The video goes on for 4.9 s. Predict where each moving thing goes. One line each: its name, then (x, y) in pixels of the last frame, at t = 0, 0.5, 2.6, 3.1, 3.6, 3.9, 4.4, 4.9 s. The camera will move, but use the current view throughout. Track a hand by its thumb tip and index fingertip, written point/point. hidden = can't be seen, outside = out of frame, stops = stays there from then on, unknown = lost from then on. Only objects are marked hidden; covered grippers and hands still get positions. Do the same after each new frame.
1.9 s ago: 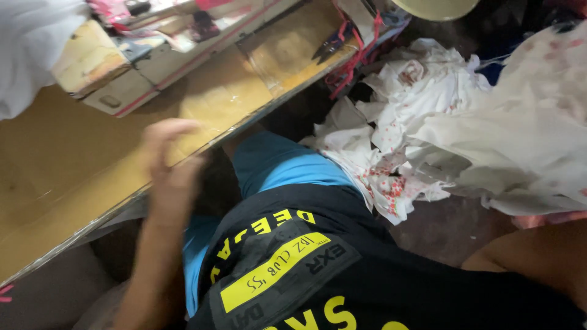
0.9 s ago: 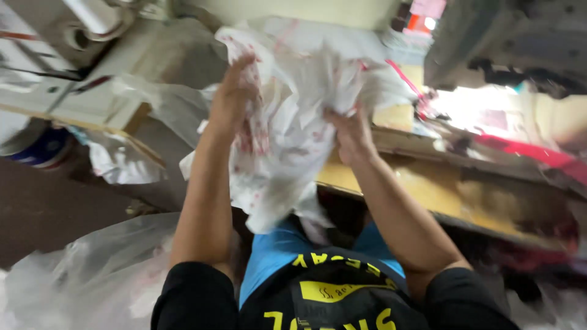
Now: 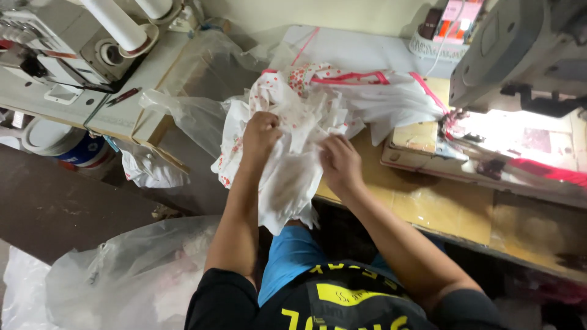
bundle of white floral fabric pieces: (280, 156) (283, 155) (293, 154) stops
white underwear piece with red flowers: hidden hidden (475, 173) (495, 138) (439, 185) (375, 178) (340, 195) (314, 196)
left hand: (280, 135)/(280, 127) (254, 131)/(253, 123) (341, 90)/(335, 97) (380, 59)/(370, 63) (282, 87)/(263, 105) (281, 165)/(289, 151) (280, 138)/(280, 135) (291, 172)/(311, 158)
right hand: (319, 150)/(317, 143) (358, 122)/(363, 106) unknown

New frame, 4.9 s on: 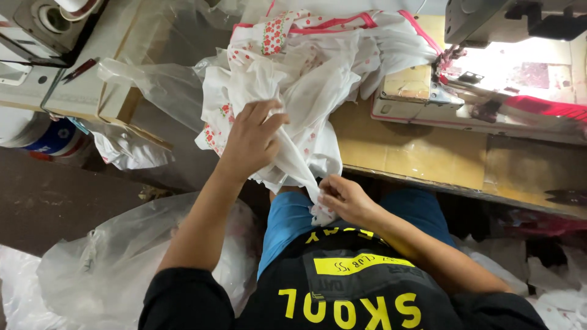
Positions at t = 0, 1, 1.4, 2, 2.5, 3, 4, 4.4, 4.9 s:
white underwear piece with red flowers: (298, 160) (309, 162) (307, 156) (366, 131) (359, 112) (387, 107) (401, 122) (402, 115) (394, 89)
left hand: (270, 137)/(291, 120) (299, 145)/(304, 145) (296, 134)/(300, 134) (409, 90)/(422, 81) (430, 107)/(438, 78) (355, 120)/(358, 116) (367, 158)/(374, 159) (360, 153)/(377, 147) (410, 45)/(405, 41)
right hand: (319, 200)/(318, 191) (342, 187)/(344, 187) (345, 182)/(346, 184) (412, 157)/(412, 162) (433, 175)/(432, 180) (422, 157)/(419, 163) (516, 172)/(520, 175) (423, 126)/(418, 135) (427, 128)/(420, 136)

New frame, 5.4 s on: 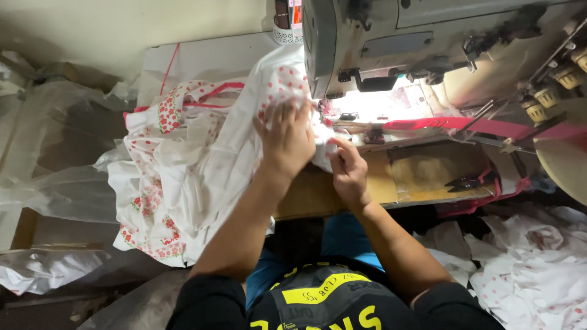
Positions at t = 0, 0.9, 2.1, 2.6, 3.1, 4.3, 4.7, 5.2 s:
white underwear piece with red flowers: (271, 105) (292, 158) (293, 158) (302, 151) (301, 139) (311, 146) (295, 119) (281, 91)
left hand: (304, 124)/(306, 103) (322, 185)/(319, 150) (322, 147)/(325, 118) (311, 144)/(309, 123) (309, 166)/(315, 166) (311, 198)/(319, 187) (293, 135)/(290, 136) (237, 150)/(242, 143)
right hand: (331, 154)/(331, 139) (323, 206)/(316, 198) (312, 179)/(313, 179) (347, 179)/(346, 178) (357, 167)/(359, 169) (347, 187)/(349, 166) (339, 148)/(336, 137) (280, 143)/(288, 141)

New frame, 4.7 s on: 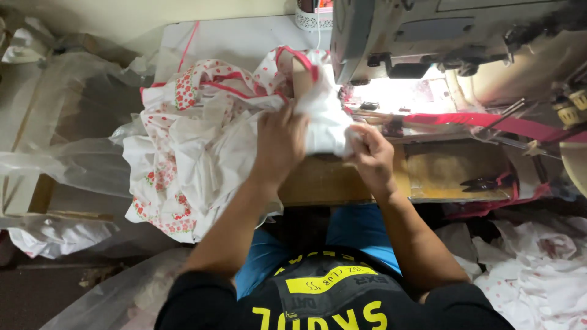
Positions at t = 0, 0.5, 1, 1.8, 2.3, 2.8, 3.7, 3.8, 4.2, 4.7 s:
white underwear piece with red flowers: (312, 105) (297, 77) (292, 65) stops
white underwear piece with red flowers: hidden hidden (195, 148) (192, 196) (213, 186) (199, 259) (315, 177) (318, 170) (315, 136) (323, 116)
left hand: (309, 121)/(306, 122) (252, 132)/(257, 126) (137, 127)/(122, 120) (101, 167)/(102, 162) (229, 194)/(230, 192) (49, 213)/(27, 213) (352, 137)/(346, 110) (354, 132)/(346, 106) (288, 154)/(287, 149) (316, 131)/(311, 128)
right hand: (354, 139)/(352, 127) (295, 129)/(303, 127) (284, 138)/(280, 129) (273, 170)/(261, 161) (255, 161)/(238, 141) (320, 289)/(310, 274) (359, 176)/(359, 181) (362, 171)/(361, 177) (355, 167)/(353, 173) (349, 145)/(348, 148)

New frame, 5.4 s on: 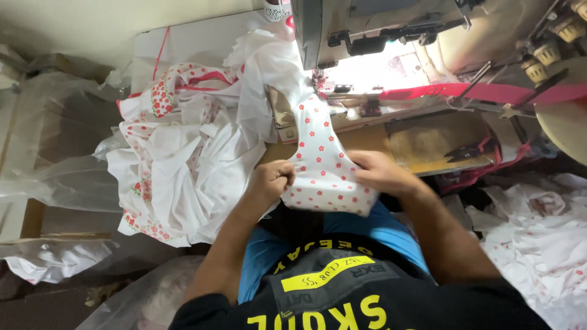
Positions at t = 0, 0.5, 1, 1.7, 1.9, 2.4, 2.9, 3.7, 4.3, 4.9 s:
white underwear piece with red flowers: (312, 142) (308, 129) (292, 126) (296, 109) (288, 94) (271, 76) (263, 50) (310, 161) (263, 148) (294, 138)
left hand: (283, 181)/(293, 185) (308, 192)/(313, 181) (282, 107)/(279, 104) (285, 91)/(283, 83) (289, 119)/(286, 108) (287, 89)/(292, 78) (258, 63)/(262, 48) (317, 203)/(330, 197) (288, 155)/(290, 142) (311, 116)/(312, 92)
right hand: (355, 177)/(341, 163) (330, 131)/(330, 136) (330, 135)/(326, 139) (326, 131)/(322, 133) (318, 136)/(320, 131) (326, 124)/(325, 106) (320, 121)/(315, 104) (333, 156)/(318, 144) (296, 171)/(299, 167) (357, 158)/(354, 163)

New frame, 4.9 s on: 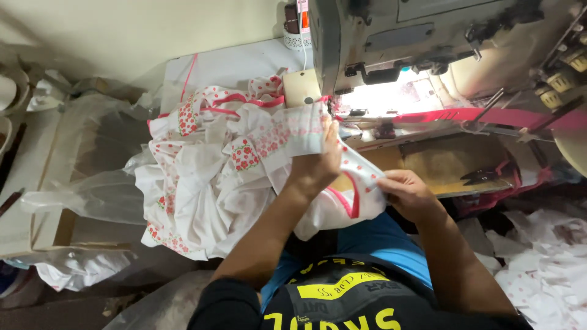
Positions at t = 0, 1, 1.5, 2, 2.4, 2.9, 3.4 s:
white underwear piece with red flowers: (316, 160) (317, 149) (317, 153) (315, 156) (306, 134) (283, 102) (276, 86)
left hand: (334, 141)/(335, 119) (306, 99)/(303, 89) (310, 200)/(304, 197) (299, 196)/(293, 193) (294, 129)/(294, 129) (247, 103)/(248, 83) (271, 179)/(268, 169)
right hand: (377, 182)/(374, 186) (347, 176)/(349, 183) (343, 177)/(346, 171) (350, 180)/(352, 160) (352, 150)/(345, 137) (286, 152)/(283, 150) (270, 118)/(265, 106)

